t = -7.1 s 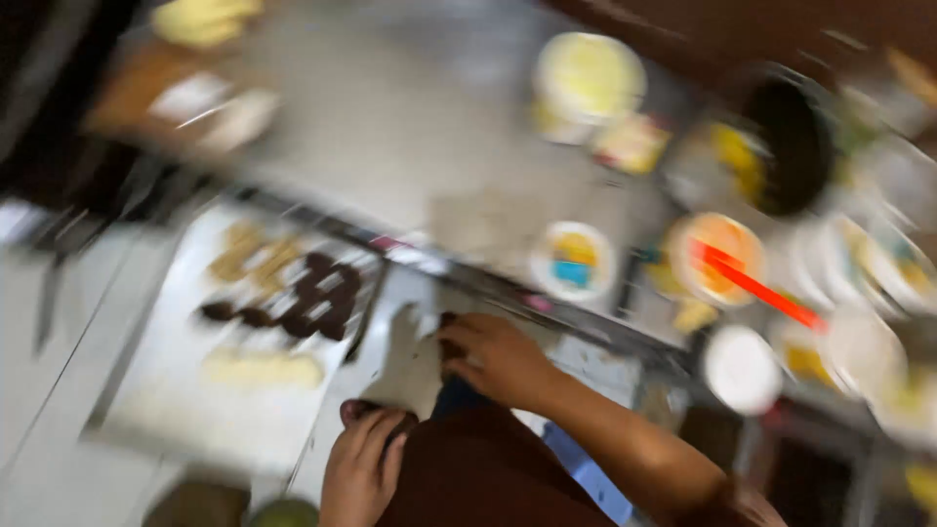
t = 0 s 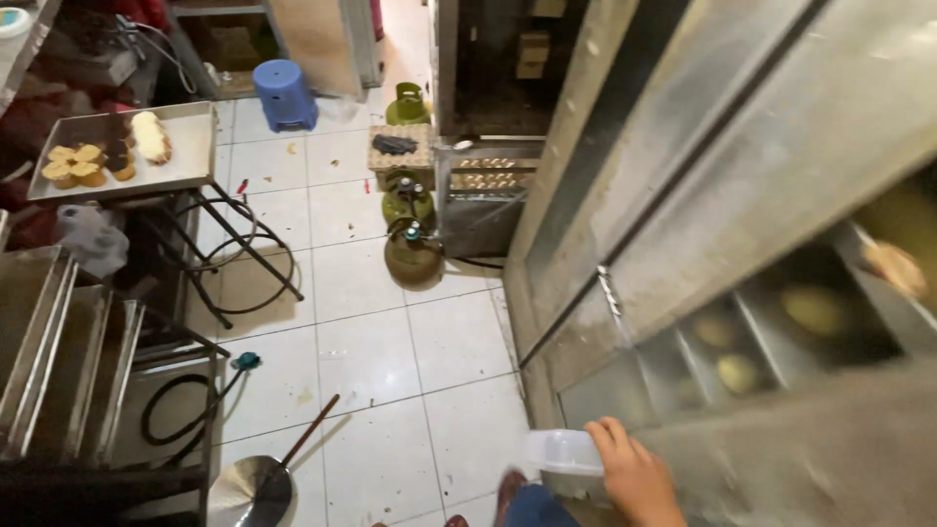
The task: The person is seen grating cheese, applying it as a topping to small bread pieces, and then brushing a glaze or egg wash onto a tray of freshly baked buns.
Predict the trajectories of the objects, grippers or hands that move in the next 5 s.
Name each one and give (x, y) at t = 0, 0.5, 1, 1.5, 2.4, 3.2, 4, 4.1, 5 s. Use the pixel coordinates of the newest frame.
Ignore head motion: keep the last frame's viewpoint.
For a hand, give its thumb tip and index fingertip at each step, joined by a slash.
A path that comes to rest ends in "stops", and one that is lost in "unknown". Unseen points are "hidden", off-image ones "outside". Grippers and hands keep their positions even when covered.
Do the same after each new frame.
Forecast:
clear plastic container: (564, 452) (504, 353) (408, 226) (342, 102) (94, 58) outside stops
right hand: (607, 462)/(591, 429) (526, 330)/(517, 323) (401, 172)/(418, 193) (332, 86)/(331, 78) outside outside outside outside outside

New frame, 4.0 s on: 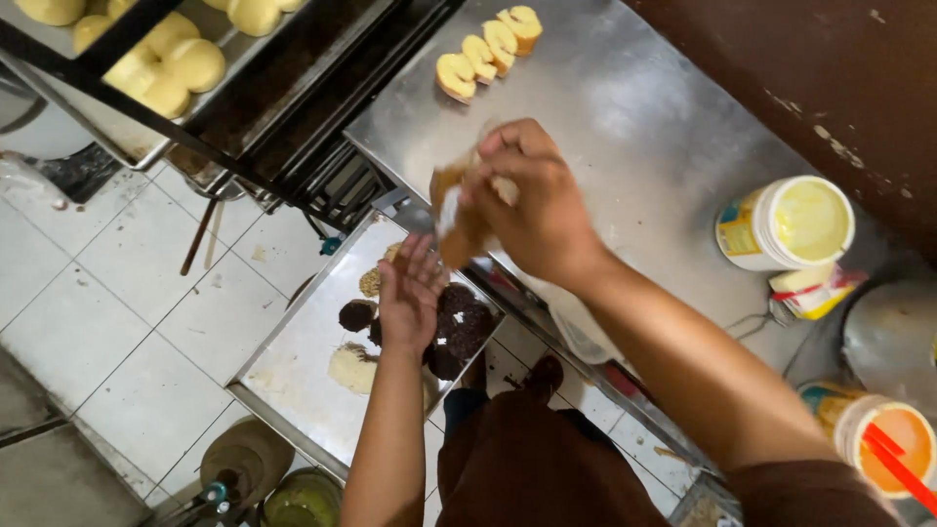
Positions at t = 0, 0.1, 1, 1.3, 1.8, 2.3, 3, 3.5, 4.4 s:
plastic bag of brown meat floss: (468, 209) (484, 263) (633, 308) (640, 314) (632, 316) (574, 295) (590, 311) (551, 265) (655, 175)
left hand: (377, 257)/(414, 232) (407, 290)/(445, 263) (658, 336)/(647, 283) (670, 345)/(657, 291) (655, 350)/(637, 301) (586, 323)/(545, 274) (595, 341)/(578, 285) (543, 260)/(551, 250) (459, 93)/(450, 26)
right hand: (466, 182)/(475, 187) (522, 249)/(531, 251) (779, 371)/(784, 352) (768, 372)/(771, 352) (747, 371)/(749, 351) (735, 359)/(740, 339) (736, 368)/(740, 350) (753, 384)/(759, 364) (665, 338)/(667, 320)

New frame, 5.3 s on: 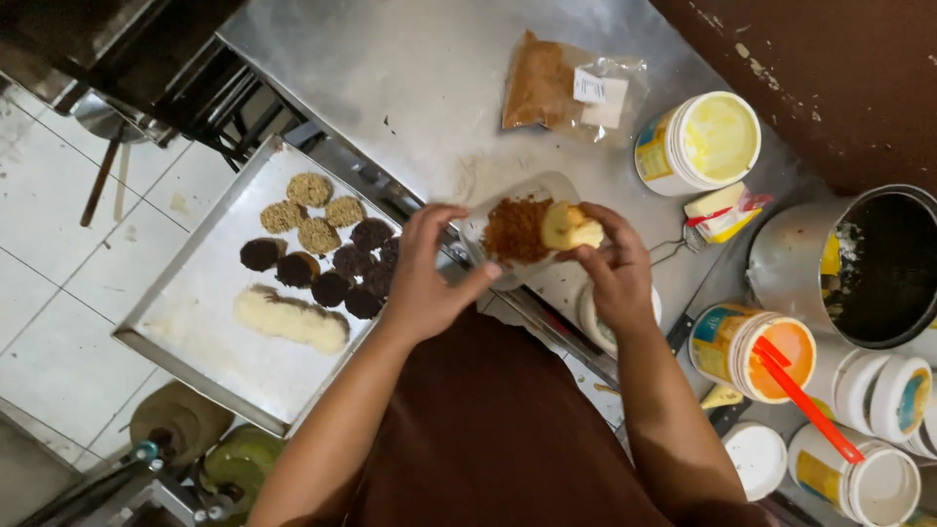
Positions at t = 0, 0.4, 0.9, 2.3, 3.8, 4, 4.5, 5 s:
rolled bread slice: (570, 228) (516, 227) (523, 221) (544, 205) (192, 268) (192, 268) (198, 265) (198, 265)
left hand: (498, 270)/(466, 216) (487, 284)/(465, 260) (501, 291)/(477, 262) (459, 320)/(434, 267) (181, 291)/(139, 273) (173, 280)/(143, 266) (173, 304)/(130, 304) (259, 304)/(223, 289)
right hand: (578, 245)/(587, 202) (527, 235)/(509, 218) (535, 238)/(519, 217) (562, 223)/(550, 183) (355, 132)/(339, 116) (383, 76)/(374, 66) outside outside

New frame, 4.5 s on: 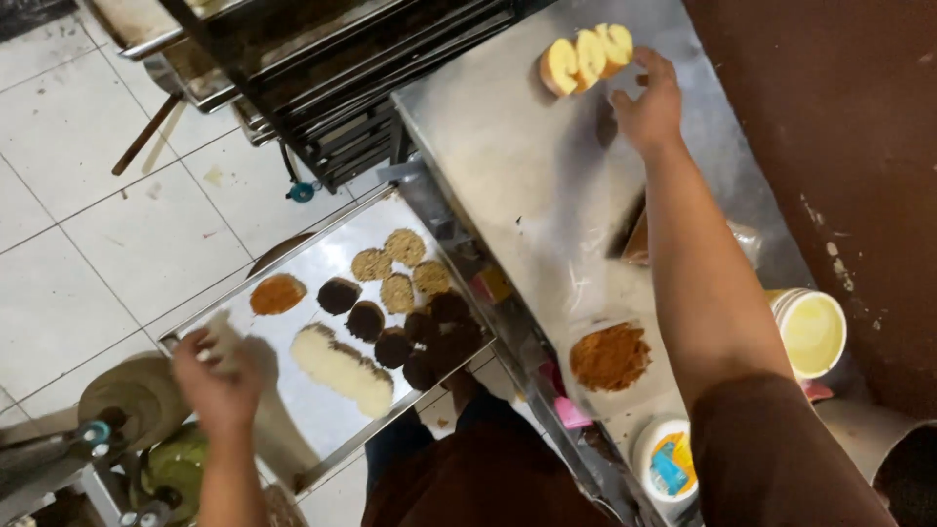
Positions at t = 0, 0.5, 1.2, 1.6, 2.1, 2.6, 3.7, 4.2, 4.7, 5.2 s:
rolled bread slice: (615, 45) (656, 70) (711, 392) (736, 411) (651, 367) (644, 361) (430, 378) (230, 320) (244, 316) (244, 316)
rolled bread slice: (589, 56) (589, 56) (589, 56) (589, 56) (589, 56) (589, 56) (589, 56) (589, 56) (589, 56) (617, 75)
left hand: (253, 341)/(208, 329) (362, 381)/(334, 360) (641, 377)/(652, 358) (647, 390)/(670, 364) (611, 412)/(625, 383) (574, 434)/(579, 404) (445, 414)/(406, 377) (245, 336)/(180, 329) (261, 345)/(193, 332) (310, 381)/(261, 370)
right hand: (618, 92)/(636, 52) (656, 83)/(670, 58) (745, 403)/(742, 375) (736, 431)/(767, 392) (674, 386)/(652, 364) (661, 374)/(647, 359) (536, 413)/(517, 358) (479, 391)/(463, 350) (608, 137)/(621, 108) (603, 100)/(629, 68)

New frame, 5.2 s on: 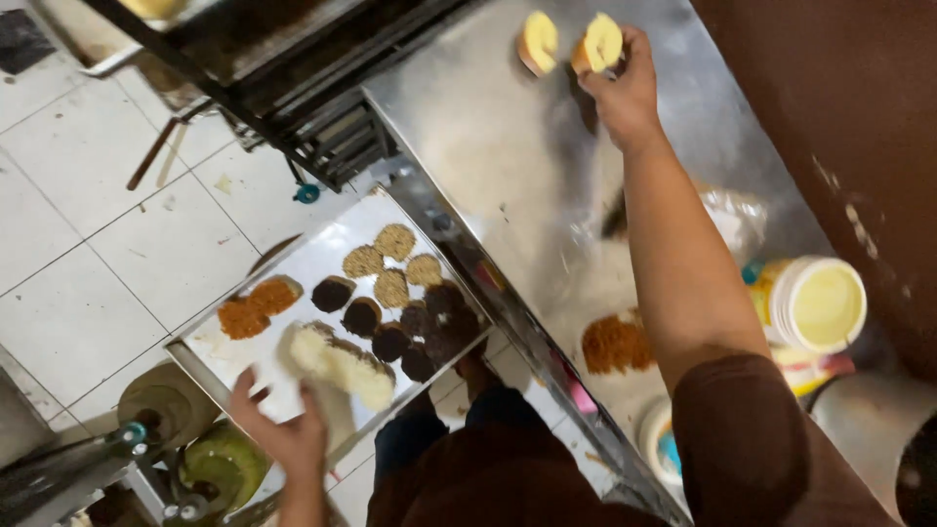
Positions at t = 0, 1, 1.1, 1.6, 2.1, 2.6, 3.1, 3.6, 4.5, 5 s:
rolled bread slice: (599, 44) (734, 387) (704, 370) (633, 346) (686, 359) (626, 359) (619, 354) (510, 383) (279, 274) (280, 274)
left hand: (299, 380)/(248, 373) (633, 360)/(665, 347) (627, 363)/(665, 344) (548, 433)/(556, 402) (507, 445)/(510, 410) (454, 449)/(454, 424) (492, 459)/(495, 435) (417, 449)/(412, 424) (266, 329)/(230, 297) (241, 360)/(203, 330)
right hand: (584, 72)/(608, 36) (720, 408)/(747, 371) (684, 389)/(711, 354) (640, 360)/(627, 341) (702, 381)/(695, 335) (655, 382)/(637, 330) (614, 373)/(606, 343) (527, 420)/(506, 350) (301, 281)/(279, 259) (304, 274)/(274, 257)

